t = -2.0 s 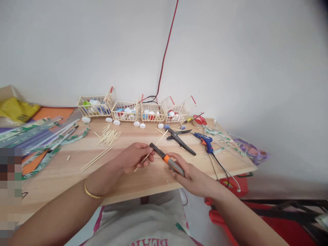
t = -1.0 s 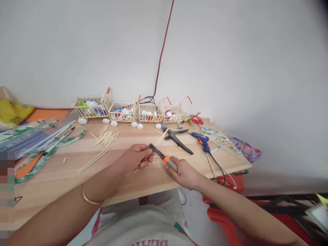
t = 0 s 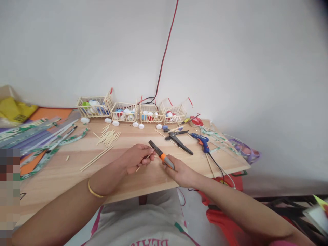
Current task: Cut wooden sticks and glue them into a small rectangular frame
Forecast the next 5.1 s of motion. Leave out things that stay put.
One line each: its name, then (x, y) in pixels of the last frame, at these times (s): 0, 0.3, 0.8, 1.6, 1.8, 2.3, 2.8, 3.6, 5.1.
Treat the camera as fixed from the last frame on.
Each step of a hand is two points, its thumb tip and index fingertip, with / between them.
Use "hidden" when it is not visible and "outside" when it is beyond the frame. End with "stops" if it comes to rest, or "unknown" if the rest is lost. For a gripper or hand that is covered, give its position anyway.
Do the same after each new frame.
orange and grey pliers: (163, 156) (167, 152) (193, 144) (194, 147) stops
short wooden stick: (144, 161) (146, 156) (146, 153) (145, 151) (145, 151) (146, 151) (148, 149) (141, 141) (144, 141)
short wooden stick: hidden hidden hidden hidden hidden hidden (165, 142) (142, 141) (146, 141)
left hand: (156, 150)/(154, 156) (155, 147)/(154, 151) (153, 144)/(153, 148) (152, 142)/(150, 145) (152, 142)/(151, 146) (152, 143)/(151, 145) (151, 143)/(151, 141) (143, 137)/(142, 134) (149, 138)/(147, 137)
right hand: (166, 167)/(164, 166) (170, 162)/(170, 161) (193, 149)/(197, 146) (214, 140)/(216, 137) (214, 141)/(216, 139) (217, 134)/(218, 134) (169, 130)/(169, 130) (147, 159)/(146, 131) (146, 154)/(148, 141)

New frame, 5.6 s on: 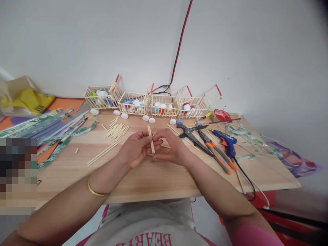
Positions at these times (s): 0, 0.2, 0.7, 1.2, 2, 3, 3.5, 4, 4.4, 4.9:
short wooden stick: (151, 139) (151, 139) (155, 142) (158, 145) (158, 142) (156, 151) (154, 147) (158, 142) (157, 127) (148, 130)
short wooden stick: (152, 139) (152, 139) (157, 143) (160, 145) (160, 142) (158, 150) (156, 146) (160, 142) (157, 128) (150, 131)
left hand: (155, 138)/(154, 135) (155, 138)/(153, 135) (161, 142)/(160, 141) (163, 146)/(164, 145) (159, 144)/(162, 144) (165, 147)/(164, 147) (162, 145)/(161, 144) (158, 146)/(162, 147) (154, 135)/(147, 119) (150, 131)/(150, 134)
right hand: (154, 159)/(155, 140) (154, 155)/(154, 141) (161, 140)/(161, 137) (165, 138)/(164, 136) (165, 141)/(165, 136) (165, 139)/(164, 138) (164, 139)/(161, 135) (162, 144)/(160, 142) (170, 132)/(170, 132) (157, 142)/(158, 140)

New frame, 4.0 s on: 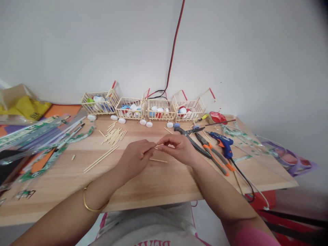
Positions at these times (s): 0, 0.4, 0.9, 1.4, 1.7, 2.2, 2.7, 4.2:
short wooden stick: (155, 146) (154, 131) (145, 135) (146, 139) stops
short wooden stick: (157, 146) (154, 132) (147, 135) (147, 139) stops
left hand: (155, 150)/(159, 151) (151, 139)/(143, 123) (146, 135)/(147, 139) (148, 137)/(147, 141) (150, 138)/(150, 139) stops
right hand: (159, 148)/(157, 147) (167, 136)/(166, 136) (154, 147)/(155, 144) (155, 155)/(154, 149) (156, 159)/(154, 151) (153, 156)/(152, 153) (152, 156)/(151, 154) (170, 143)/(165, 139)

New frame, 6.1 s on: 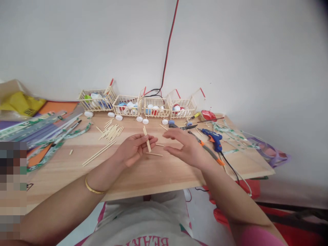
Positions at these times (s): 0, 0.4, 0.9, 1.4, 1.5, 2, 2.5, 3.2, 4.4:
short wooden stick: (147, 139) (140, 132) (142, 132) (141, 132) (142, 132) (142, 132) (140, 132) (140, 132) (143, 130)
short wooden stick: (148, 139) (141, 131) (143, 131) (143, 131) (143, 132) (144, 131) (142, 132) (142, 131) (145, 130)
left hand: (149, 137)/(150, 137) (143, 129)/(143, 131) (145, 130)/(145, 131) (146, 131)/(146, 134) (147, 131)/(146, 134) (143, 129)/(144, 129) (141, 127)/(142, 128) (140, 126)/(141, 123) (144, 129)/(146, 129)
right hand: (167, 147)/(164, 139) (149, 145)/(146, 142) (148, 145)/(145, 143) (147, 148)/(143, 146) (147, 149)/(143, 147) (147, 148)/(144, 147) (146, 150)/(143, 150) (146, 149)/(144, 149) (149, 147)/(147, 144)

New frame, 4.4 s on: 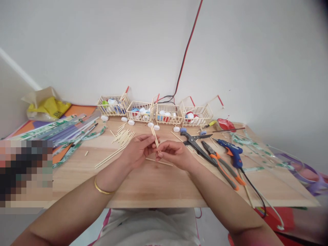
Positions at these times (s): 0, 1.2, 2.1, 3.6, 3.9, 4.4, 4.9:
short wooden stick: (155, 138) (155, 139) (155, 138) (154, 143) (154, 143) (158, 138) (164, 133)
short wooden stick: (156, 137) (157, 139) (157, 138) (156, 143) (155, 143) (159, 138) (166, 132)
left hand: (156, 136)/(158, 136) (161, 144)/(161, 143) (161, 144)/(161, 142) (154, 137)/(155, 136) (155, 137)/(155, 137) (148, 128)/(149, 125) (111, 159)/(107, 162)
right hand: (160, 156)/(158, 153) (158, 159)/(157, 157) (160, 157)/(157, 156) (160, 163)/(159, 161) (160, 164)/(158, 161) (161, 156)/(162, 156) (165, 149)/(166, 149)

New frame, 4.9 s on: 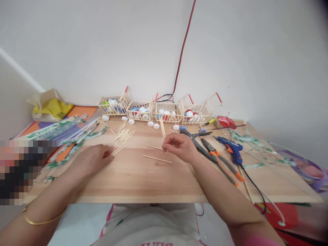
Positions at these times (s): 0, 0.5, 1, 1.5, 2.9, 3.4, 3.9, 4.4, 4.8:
pair of long wooden sticks: (112, 154) (130, 147) (132, 142) stops
left hand: (112, 157)/(108, 159) (131, 147)/(130, 151) (125, 130)/(128, 132) (159, 138)/(159, 139) (160, 141)/(158, 147) (163, 146)/(158, 151) (161, 142)/(158, 149) (160, 144)/(157, 150) (162, 142)/(157, 148)

